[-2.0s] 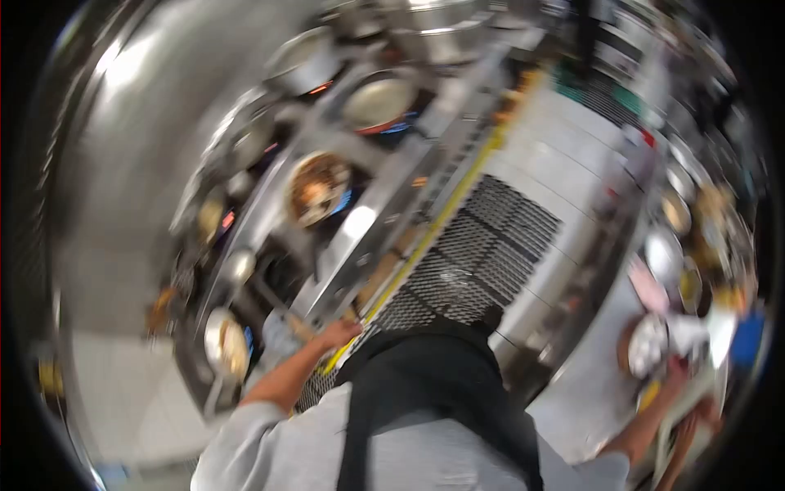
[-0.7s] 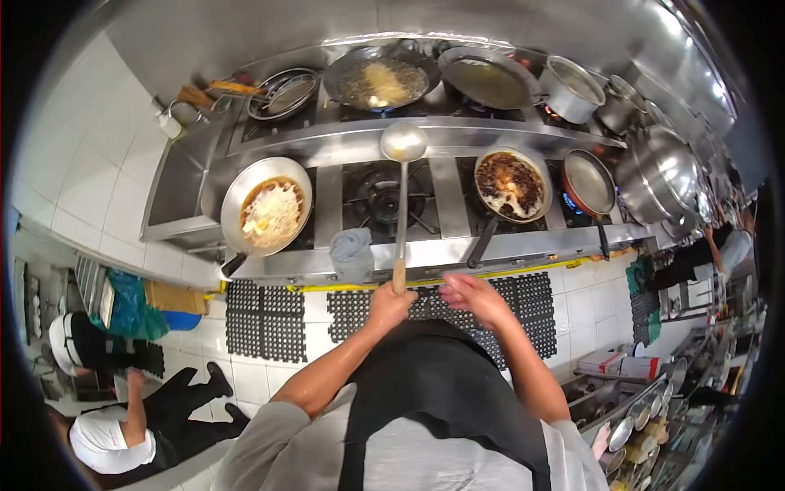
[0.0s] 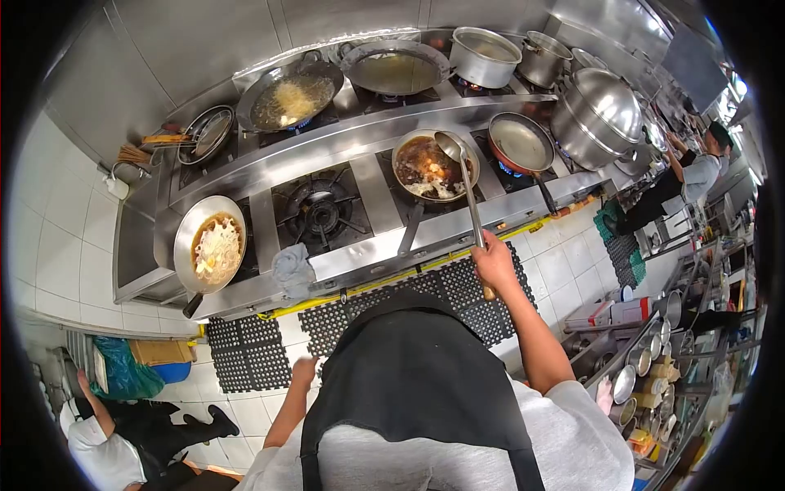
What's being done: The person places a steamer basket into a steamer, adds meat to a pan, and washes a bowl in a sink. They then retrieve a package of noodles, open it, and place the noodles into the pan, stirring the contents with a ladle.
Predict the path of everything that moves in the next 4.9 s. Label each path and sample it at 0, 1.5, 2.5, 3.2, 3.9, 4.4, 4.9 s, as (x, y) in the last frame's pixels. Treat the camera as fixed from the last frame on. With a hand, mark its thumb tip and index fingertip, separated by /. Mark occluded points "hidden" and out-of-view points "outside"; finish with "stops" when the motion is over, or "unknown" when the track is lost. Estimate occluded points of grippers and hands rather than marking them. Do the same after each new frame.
long metal ladle with wooden handle: (471, 203) (471, 213) (490, 205) (469, 206) (465, 211) (470, 215) (488, 208)
left hand: (317, 362)/(314, 364) (324, 388)/(329, 389) (319, 392)/(326, 398) (318, 394)/(324, 397) (325, 402)/(330, 403) (329, 404)/(331, 405) (332, 405)/(333, 403)
right hand: (474, 249)/(475, 237) (491, 220)/(475, 223) (496, 229)/(493, 229) (470, 237)/(470, 236) (489, 228)/(472, 228) (498, 231)/(476, 233) (503, 233)/(493, 231)

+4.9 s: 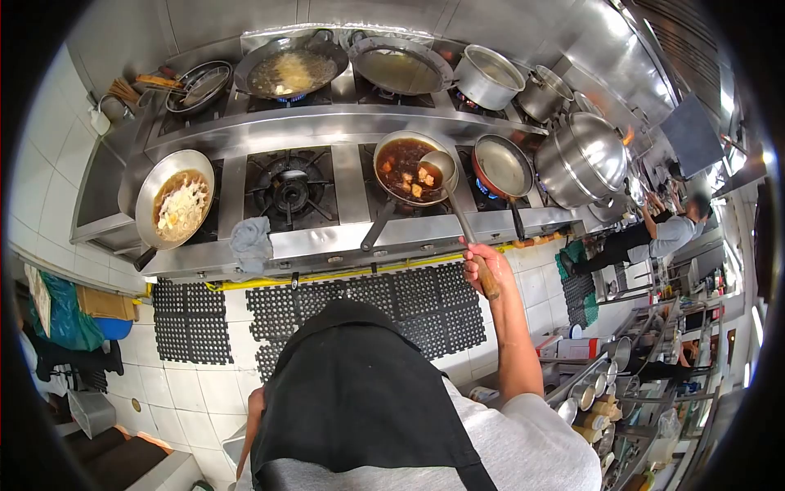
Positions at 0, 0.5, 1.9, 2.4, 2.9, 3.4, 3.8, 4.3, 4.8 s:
long metal ladle with wooden handle: (461, 218) (464, 186) (316, 214) stops
left hand: (268, 391)/(269, 388) (266, 381)/(270, 386) (240, 377)/(244, 379) (245, 391)/(249, 394) (239, 373)/(244, 377) (233, 373)/(236, 377) (231, 340)/(233, 345) (273, 322)/(268, 324) (360, 380)/(357, 377)
right hand: (472, 245)/(462, 241) (462, 262)/(472, 238) (372, 281)/(381, 278) (384, 257)/(389, 256) (382, 253)/(383, 256) (385, 257)/(388, 259) (370, 260)/(383, 265) (344, 367)/(344, 371) (319, 416)/(313, 413)

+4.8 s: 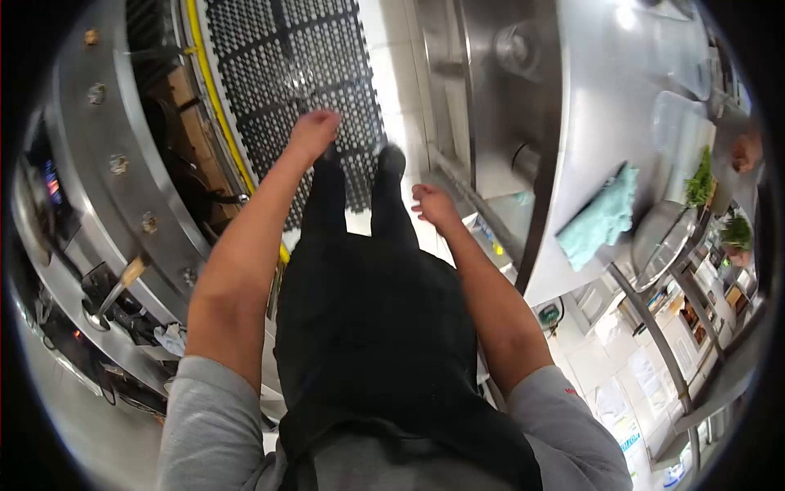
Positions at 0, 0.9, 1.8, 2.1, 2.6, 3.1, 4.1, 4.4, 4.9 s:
white rectangular plastic lid: hidden (457, 124) (456, 101) (445, 106) (445, 106) (445, 106) (445, 106) (445, 106) hidden
white plastic bin of noodles: hidden (456, 75) (456, 75) (471, 50) (454, 26) (421, 26) (418, 18) stops
left hand: (339, 119)/(337, 121) (445, 94)/(450, 114) (435, 64)/(437, 74) (462, 28)/(464, 36) (462, 34)/(465, 43) (384, 37)/(381, 50) (304, 140)/(306, 140) (310, 170)/(312, 164) outside
right hand: (414, 188)/(410, 194) (441, 161)/(468, 153) (439, 124)/(469, 122) (450, 68)/(468, 68) (448, 57)/(461, 58) (444, 63)/(468, 64) (406, 73)/(428, 62) (414, 139)/(432, 128) outside

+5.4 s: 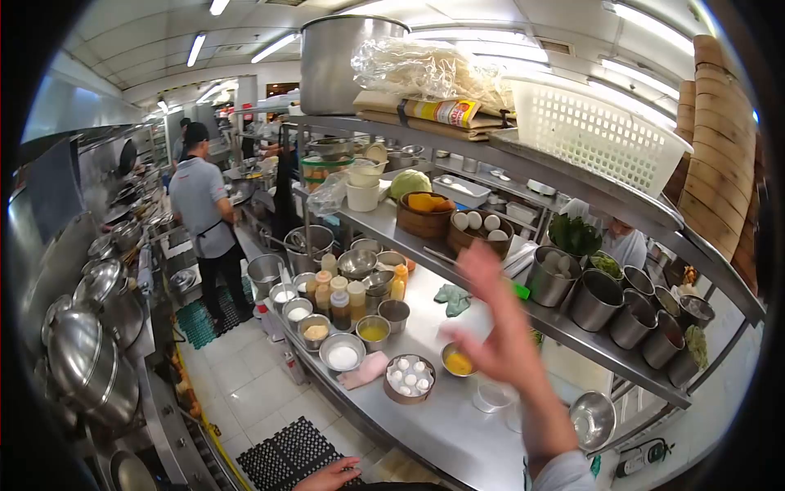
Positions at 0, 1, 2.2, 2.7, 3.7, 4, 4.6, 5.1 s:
clear and green package of noodles: (432, 71) (434, 58) (561, 268) outside outside outside (484, 457) (477, 449)
left hand: (355, 470)/(357, 461) (383, 235)/(413, 232) (335, 193)/(416, 181) outside/(539, 468) outside outside (441, 435)/(450, 418) (300, 413)/(308, 410)
right hand: (445, 336)/(461, 270) (424, 27)/(410, 4) unknown

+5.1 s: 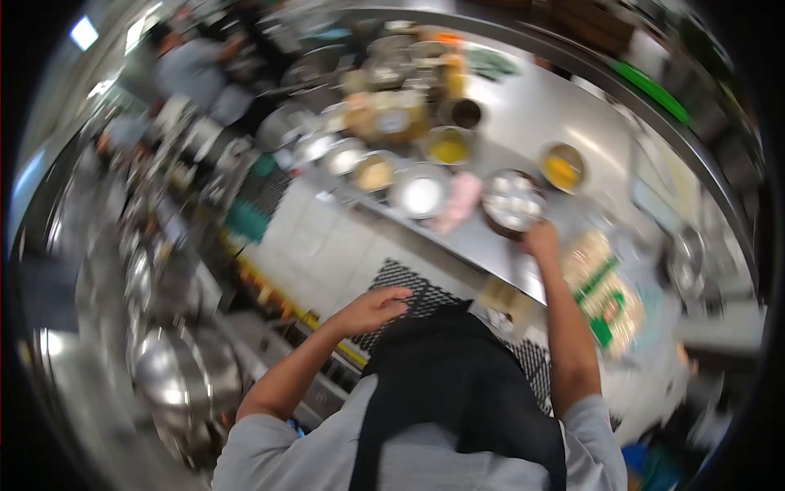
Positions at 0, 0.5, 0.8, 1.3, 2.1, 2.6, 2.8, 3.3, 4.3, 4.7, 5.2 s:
clear and green package of noodles: (604, 295) (604, 295) (604, 295) (604, 295) (604, 295) (604, 295) (604, 295) (604, 295) (594, 276) (596, 289) (595, 285)
bamboo steamer basket of dumplings: (513, 203) (501, 234) (363, 233) (160, 292) hidden hidden hidden hidden hidden hidden hidden
domed steel steamer lid: (182, 372) (182, 372) (187, 372) (184, 385) (191, 404) (209, 387) (209, 387) (209, 387) (209, 387) hidden hidden
left hand: (406, 310)/(412, 297) (163, 343)/(162, 344) (132, 378)/(127, 380) (120, 407)/(122, 404) (119, 417)/(120, 413) (129, 374)/(123, 373) (161, 329)/(160, 318) (526, 269)/(530, 257) (551, 217)/(547, 222) (553, 243)/(548, 239) (551, 232)/(546, 228)
right hand: (526, 235)/(530, 237) (537, 231)/(541, 242) (376, 221)/(382, 230) (137, 285)/(142, 283) (165, 346)/(167, 345) (215, 285)/(216, 277) (324, 297)/(333, 286) (496, 386)/(504, 389) (542, 452)/(542, 449) outside/(543, 490) outside

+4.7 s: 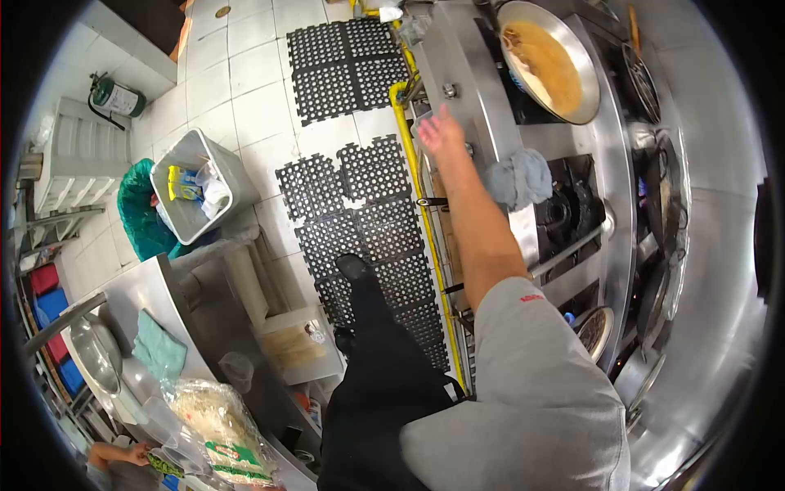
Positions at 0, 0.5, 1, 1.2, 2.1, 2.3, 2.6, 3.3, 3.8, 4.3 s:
right hand: (444, 104)/(439, 112) (452, 83)/(448, 89) (456, 88)/(450, 91) (456, 90)/(450, 92) (455, 95)/(447, 96) stops

